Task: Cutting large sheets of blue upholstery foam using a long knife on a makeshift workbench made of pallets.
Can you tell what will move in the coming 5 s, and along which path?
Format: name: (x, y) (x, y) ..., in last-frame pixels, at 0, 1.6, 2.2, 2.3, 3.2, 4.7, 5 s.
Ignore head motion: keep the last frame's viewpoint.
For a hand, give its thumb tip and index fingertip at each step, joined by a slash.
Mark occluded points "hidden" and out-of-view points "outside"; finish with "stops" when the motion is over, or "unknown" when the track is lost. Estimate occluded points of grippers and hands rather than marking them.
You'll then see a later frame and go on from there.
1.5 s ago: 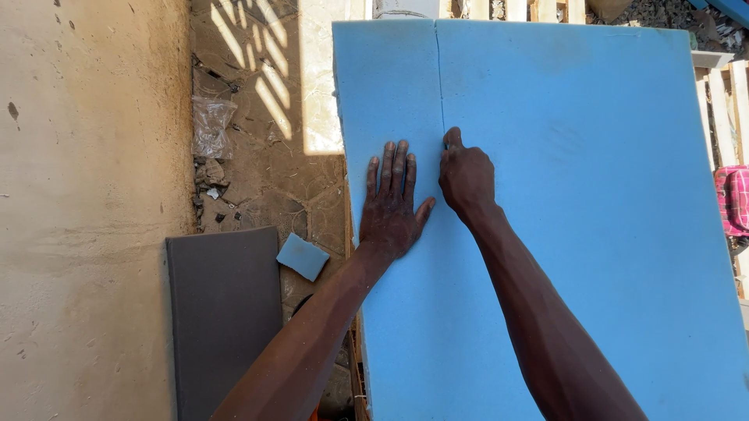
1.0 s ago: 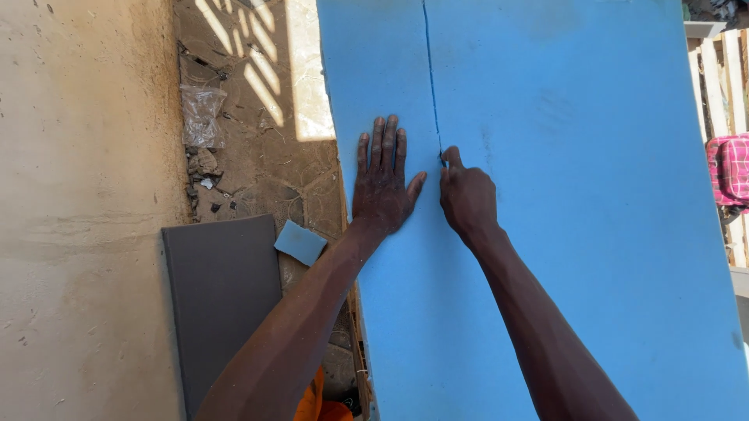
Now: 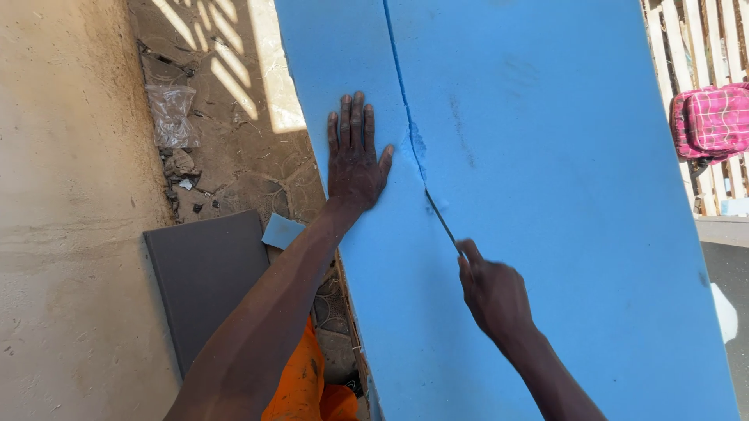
long thin knife blade: (444, 223) outside (430, 199) (426, 181) (417, 197) (455, 381) (466, 373)
left hand: (393, 145)/(372, 105) outside (363, 200)/(345, 208) (360, 201)/(344, 211) (358, 210)/(342, 221) (335, 227)/(328, 226) (358, 327)/(310, 301)
right hand: (464, 259)/(461, 250) outside (442, 255)/(446, 254) (439, 238)/(443, 238) (429, 215)/(433, 219) outside outside

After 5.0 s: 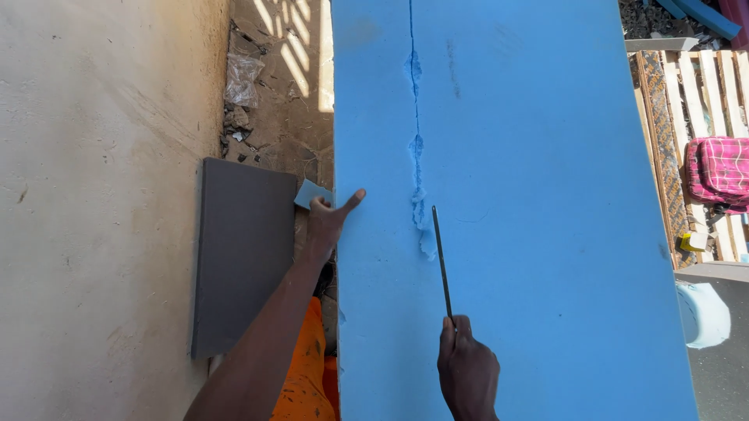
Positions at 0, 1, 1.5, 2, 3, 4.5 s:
long thin knife blade: (442, 265) (418, 259) (423, 250) (424, 290) (435, 341) outside
left hand: (358, 185)/(321, 187) (374, 225)/(353, 239) (367, 231)/(364, 235) (367, 229)/(365, 229) (398, 384)/(370, 359) (360, 368)/(357, 340)
right hand: (448, 323)/(450, 330) (419, 307)/(420, 315) (425, 288)/(429, 296) (427, 318)/(430, 329) (436, 374)/(441, 370) outside

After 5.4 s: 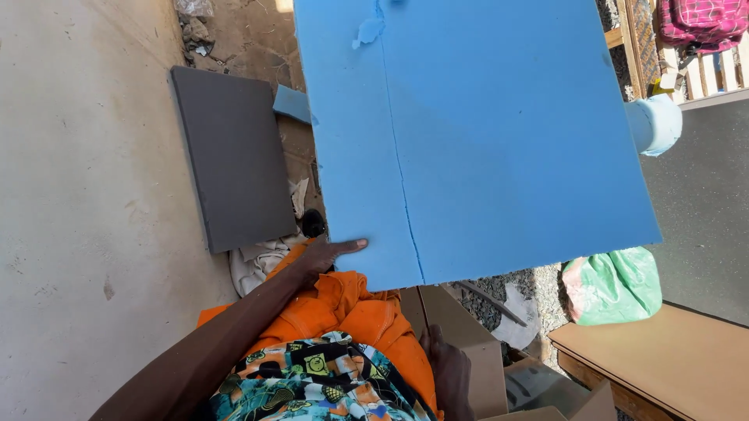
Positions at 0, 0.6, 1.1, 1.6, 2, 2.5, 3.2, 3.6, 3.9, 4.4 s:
long thin knife blade: (424, 311) (454, 260) (480, 217) outside outside outside (372, 27) (376, 65) (383, 68) (387, 35)
long blue foam strip: hidden hidden hidden outside outside outside outside (317, 0) outside outside
left hand: (360, 254)/(365, 237) (365, 249)/(356, 242) (344, 137)/(303, 138) outside outside outside outside outside outside (332, 12)/(321, 29)

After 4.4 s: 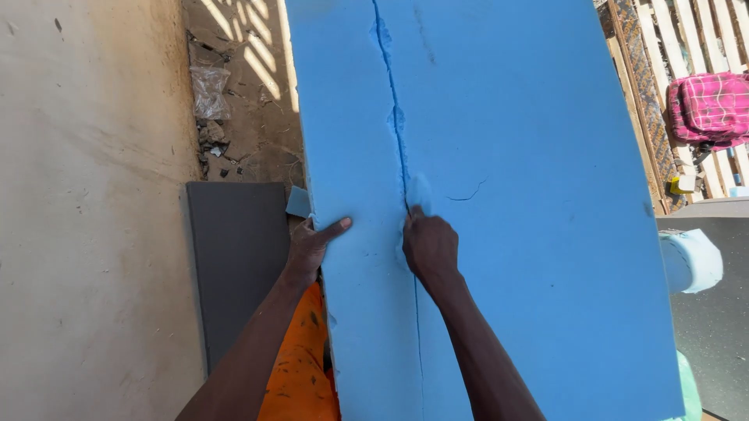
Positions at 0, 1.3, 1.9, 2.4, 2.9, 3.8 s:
long thin knife blade: (408, 208) (411, 335) (437, 369) (447, 407) (427, 398) outside
long blue foam strip: (357, 170) (352, 171) (369, 261) (370, 241) (362, 235) (355, 228)
left hand: (355, 217)/(341, 223) (348, 267)/(339, 249) (382, 328)/(368, 316) (360, 321)/(364, 292) (354, 316)/(356, 290) (361, 321)/(347, 303)
right hand: (409, 228)/(414, 225) (418, 379)/(423, 385) (440, 380)/(442, 365) outside outside outside

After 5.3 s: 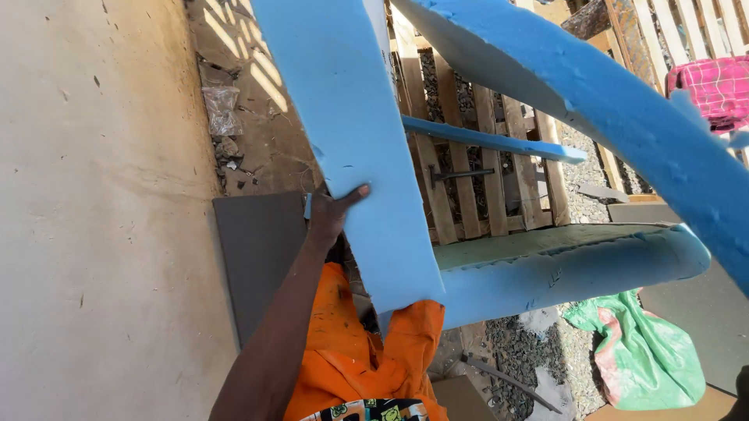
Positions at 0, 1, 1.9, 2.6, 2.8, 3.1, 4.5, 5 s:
long thin knife blade: hidden (431, 211) (461, 214) (662, 84) outside outside (463, 154) (440, 168)
large blue foam sheet: (609, 105) (575, 204) (575, 204) (642, 131) (709, 97) outside (595, 114) (595, 114)
long blue foam strip: (351, 123) (379, 143) (379, 126) (363, 91) (359, 73) (357, 79) (372, 51) (380, 56)
left hand: (374, 180)/(356, 177) (367, 235)/(370, 246) (362, 234)/(363, 246) (356, 232)/(357, 242) (360, 231)/(357, 239) (361, 232)/(358, 241) (322, 159)/(317, 172) (270, 157)/(276, 165)
right hand: (742, 352)/(743, 353) (417, 242)/(427, 256) (432, 250)/(444, 248) (701, 163)/(716, 142) unknown

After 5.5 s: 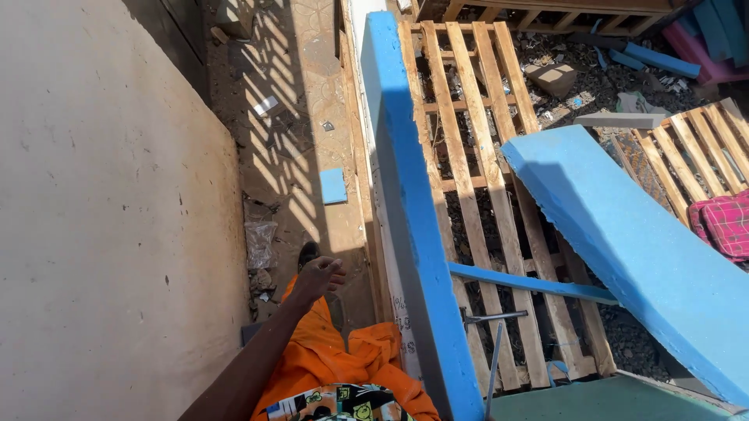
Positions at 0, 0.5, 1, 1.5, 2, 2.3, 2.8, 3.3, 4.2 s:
long thin knife blade: (484, 299) (472, 238) (388, 30) outside outside outside outside (397, 34) (399, 51)
long blue foam strip: (418, 209) (403, 166) (399, 132) (395, 86) (395, 71) (396, 69) (399, 79) (393, 64) (394, 59)
left hand: (343, 260)/(343, 265) (399, 141)/(382, 158) (375, 100)/(366, 119) outside/(376, 16) outside/(384, 4) outside/(382, 0) outside/(381, 12) (382, 4)/(376, 30) outside/(378, 18)

